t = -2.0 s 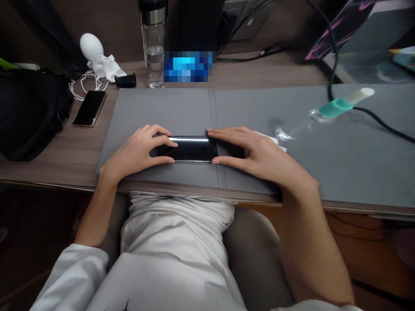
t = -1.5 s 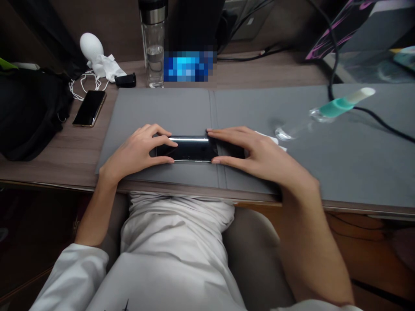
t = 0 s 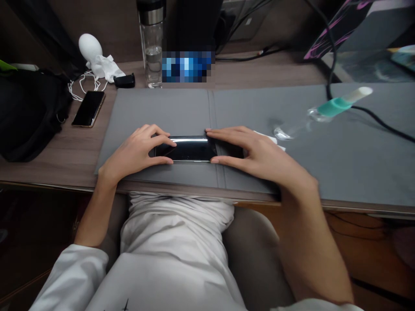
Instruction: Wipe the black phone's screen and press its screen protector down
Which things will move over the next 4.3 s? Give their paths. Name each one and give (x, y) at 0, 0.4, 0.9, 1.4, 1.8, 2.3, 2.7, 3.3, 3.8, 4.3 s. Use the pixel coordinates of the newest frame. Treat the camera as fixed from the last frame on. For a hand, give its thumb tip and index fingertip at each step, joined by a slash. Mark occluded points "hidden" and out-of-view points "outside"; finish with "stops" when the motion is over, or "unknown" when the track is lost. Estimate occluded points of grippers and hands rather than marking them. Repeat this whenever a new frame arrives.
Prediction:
left hand: (172, 162)/(174, 148) (172, 161)/(173, 148) (172, 160)/(174, 140) (172, 159)/(173, 137) stops

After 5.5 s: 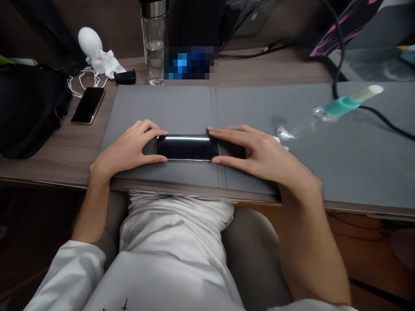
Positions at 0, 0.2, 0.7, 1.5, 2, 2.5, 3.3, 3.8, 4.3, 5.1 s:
clear screen protector: (187, 147) (187, 147) (187, 147) (188, 147) (187, 147) (187, 147) (188, 148) (188, 147) (188, 148) (178, 148)
right hand: (212, 158)/(204, 133) (212, 158)/(204, 132) (212, 158)/(204, 132) (212, 158)/(204, 134) (211, 159)/(204, 134) (211, 159)/(204, 133) (211, 159)/(204, 133) (211, 159)/(205, 133) (211, 159)/(204, 134) (166, 177)/(160, 150)

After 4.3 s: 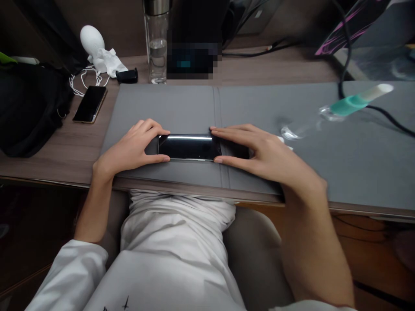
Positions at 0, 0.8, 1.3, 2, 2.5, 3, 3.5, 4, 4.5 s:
clear screen protector: (190, 147) (181, 147) (183, 147) (187, 146) stops
white cleaning wipe: (281, 140) (281, 140) (281, 140) (281, 140) (266, 151) (259, 148) (260, 135) stops
right hand: (214, 158)/(207, 133) (168, 176)/(162, 149) (164, 172)/(156, 148) (223, 158)/(213, 148) (259, 160)/(252, 148) (259, 142)/(252, 139) (212, 159)/(205, 134) (217, 156)/(207, 138) (217, 157)/(207, 135)

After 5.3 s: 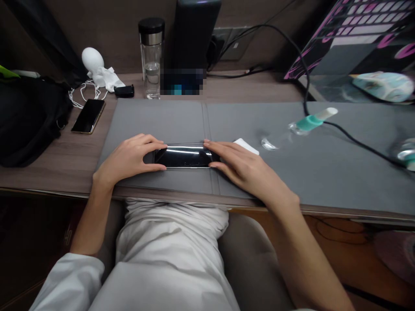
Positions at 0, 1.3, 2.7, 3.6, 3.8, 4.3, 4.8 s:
right hand: (210, 165)/(200, 145) (208, 166)/(201, 150) (208, 166)/(201, 154) (208, 166)/(204, 143) stops

